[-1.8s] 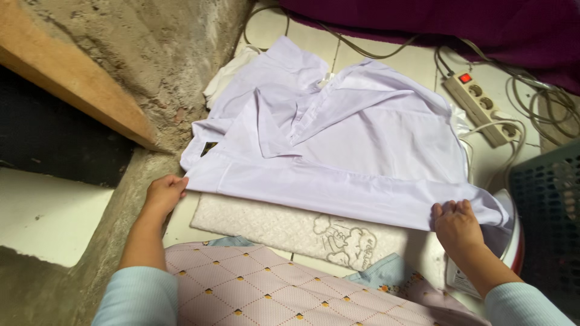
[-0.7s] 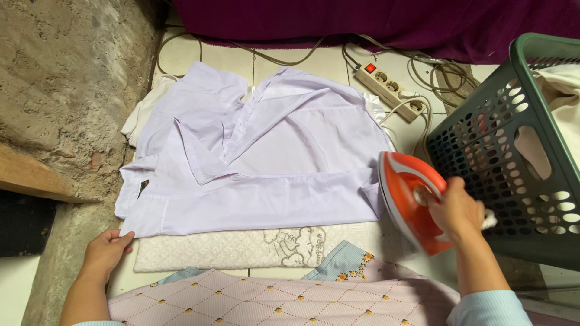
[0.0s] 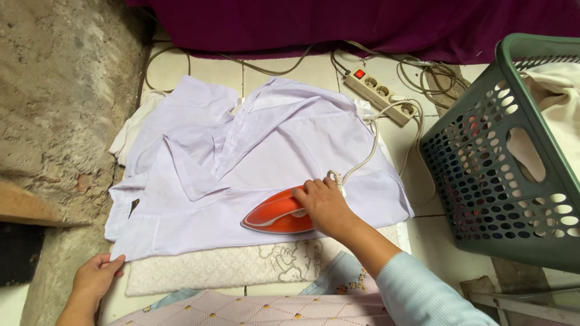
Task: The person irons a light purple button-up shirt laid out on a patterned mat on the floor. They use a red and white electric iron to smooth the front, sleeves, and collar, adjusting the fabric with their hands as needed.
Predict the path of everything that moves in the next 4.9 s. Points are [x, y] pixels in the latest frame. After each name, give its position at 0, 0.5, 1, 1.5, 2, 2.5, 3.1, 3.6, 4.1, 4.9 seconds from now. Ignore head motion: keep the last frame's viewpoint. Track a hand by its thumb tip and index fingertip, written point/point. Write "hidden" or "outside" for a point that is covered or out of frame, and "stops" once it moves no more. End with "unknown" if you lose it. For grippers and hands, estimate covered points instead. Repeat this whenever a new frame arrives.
light purple button-up shirt: [254, 172] [249, 172] [250, 168] [257, 167] [260, 172] [266, 180] [259, 175] [251, 172] [246, 171] [262, 172]
red and white electric iron: [290, 213] [298, 212] [298, 212] [298, 212] [298, 212] [298, 212] [290, 227] [263, 228] [248, 226] [249, 228]
left hand: [124, 258]/[121, 259] [120, 244]/[116, 255] [123, 237]/[117, 247] [124, 248]/[127, 250] [132, 251]/[126, 256] [128, 261]/[121, 265] [119, 267]/[108, 256] [125, 255]/[121, 259] [130, 257]/[128, 262] [136, 253]/[134, 267]
right hand: [302, 209]/[296, 192] [364, 140]/[370, 135] [368, 127]/[375, 120] [396, 197]/[398, 214] [402, 217]/[409, 216] [413, 233]/[421, 234] [273, 241]/[276, 216] [225, 236]/[240, 215] [206, 234]/[231, 216] [211, 236]/[236, 218]

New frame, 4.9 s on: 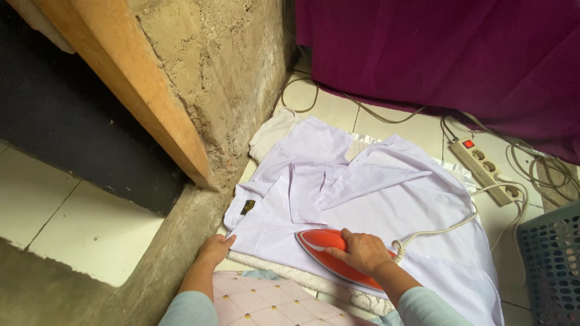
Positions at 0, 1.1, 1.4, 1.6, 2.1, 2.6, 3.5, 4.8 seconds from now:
light purple button-up shirt: [358, 208] [344, 203] [343, 205] [350, 204] [362, 212] [357, 207] [357, 209] [372, 228]
red and white electric iron: [343, 255] [298, 245] [286, 238] [284, 234] [294, 242] stops
left hand: [234, 238]/[228, 248] [230, 241]/[231, 242] [233, 242]/[234, 243] [233, 240]/[235, 242] [227, 250]/[229, 252] [222, 250]/[222, 254] [223, 254]/[223, 257] [237, 231]/[236, 220]
right hand: [327, 250]/[346, 242] [281, 243]/[299, 231] [268, 236]/[287, 226] [265, 233]/[285, 225] [442, 189]/[440, 193] [455, 204]/[453, 208] [482, 160]/[484, 157] [372, 303]/[376, 283]

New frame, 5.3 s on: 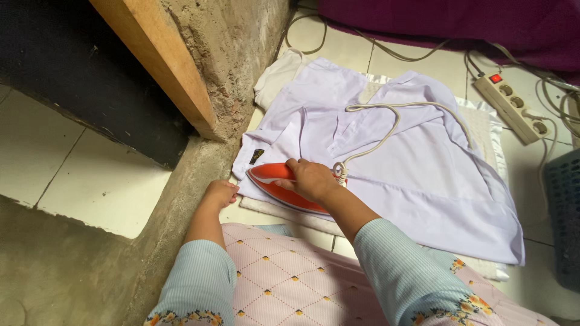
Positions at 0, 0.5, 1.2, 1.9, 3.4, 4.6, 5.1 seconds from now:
light purple button-up shirt: [372, 154] [367, 147] [365, 149] [377, 150] [392, 157] [415, 157] [437, 145]
red and white electric iron: [295, 186] [287, 188] [278, 192] [370, 207] [396, 211] [453, 222] [472, 220]
left hand: [238, 189]/[236, 191] [232, 190]/[234, 193] [220, 186]/[224, 187] [300, 175]/[297, 159] [319, 213]/[293, 189] [328, 208]/[308, 178] [443, 162]/[443, 162]
right hand: [276, 183]/[291, 169] [269, 189]/[281, 175] [257, 195]/[269, 181] [358, 202]/[365, 186] [389, 195]/[402, 190] [452, 211]/[466, 207] [468, 214]/[480, 209]

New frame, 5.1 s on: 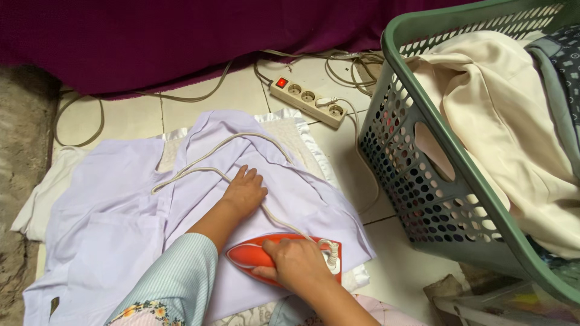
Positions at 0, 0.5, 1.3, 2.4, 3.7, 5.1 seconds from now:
light purple button-up shirt: [195, 217] [202, 199] [201, 195] [175, 251] [148, 250] [139, 245]
red and white electric iron: [283, 260] [297, 255] [297, 256] [328, 238] [266, 185] [104, 301]
left hand: [255, 197]/[260, 194] [316, 187]/[322, 167] [335, 171]/[335, 170] [187, 321]/[166, 286] [88, 324]/[83, 310] [97, 324]/outside
right hand: [255, 273]/[274, 253] [261, 274]/[275, 254] [260, 270]/[280, 268] [312, 222]/[331, 212] [245, 179]/[261, 160] [76, 311]/[97, 281]

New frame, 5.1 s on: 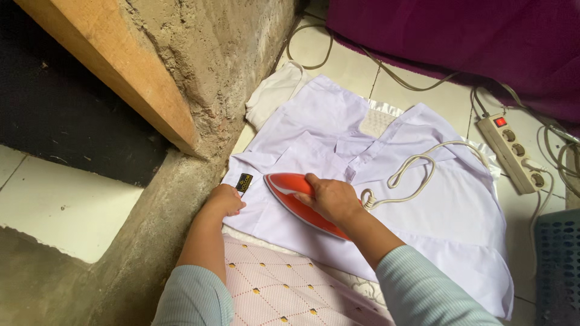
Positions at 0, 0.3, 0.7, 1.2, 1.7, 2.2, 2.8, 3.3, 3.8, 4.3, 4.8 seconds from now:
light purple button-up shirt: [362, 181] [363, 178] [367, 180] [367, 179] [371, 181] [380, 180] [365, 182] [368, 179] [367, 183] [364, 183] [362, 177]
red and white electric iron: [313, 203] [327, 212] [315, 191] [326, 204] [324, 183] [334, 182] [323, 206] [313, 183] [316, 197] [322, 213] [299, 194]
right hand: [296, 196]/[308, 183] [315, 207]/[327, 190] [304, 175]/[320, 167] [315, 190]/[331, 183] [314, 165]/[330, 161] [326, 164]/[342, 162] [307, 194]/[323, 181] [301, 165]/[318, 159] [305, 182]/[321, 176] [309, 203]/[324, 189] [283, 189]/[295, 176]

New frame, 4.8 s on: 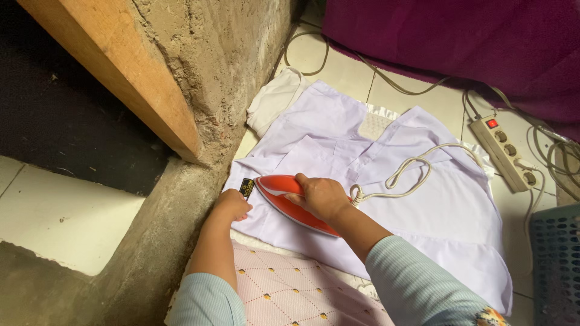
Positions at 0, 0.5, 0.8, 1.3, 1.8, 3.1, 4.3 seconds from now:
light purple button-up shirt: [362, 183] [373, 182] [374, 183] [379, 186] [370, 197] [373, 201] [354, 197]
red and white electric iron: [304, 202] [332, 198] [328, 182] [354, 198] [472, 227] [487, 229] [486, 218]
left hand: [250, 207]/[246, 207] [251, 209]/[246, 209] [250, 208]/[245, 208] [248, 207]/[243, 203] [317, 166]/[326, 155] [277, 205]/[264, 184] [363, 150]/[356, 141]
right hand: [287, 197]/[298, 184] [321, 182]/[337, 177] [316, 165]/[332, 162] [337, 181]/[354, 178] [454, 218]/[465, 203] [340, 246]/[332, 237] [488, 205]/[500, 203]

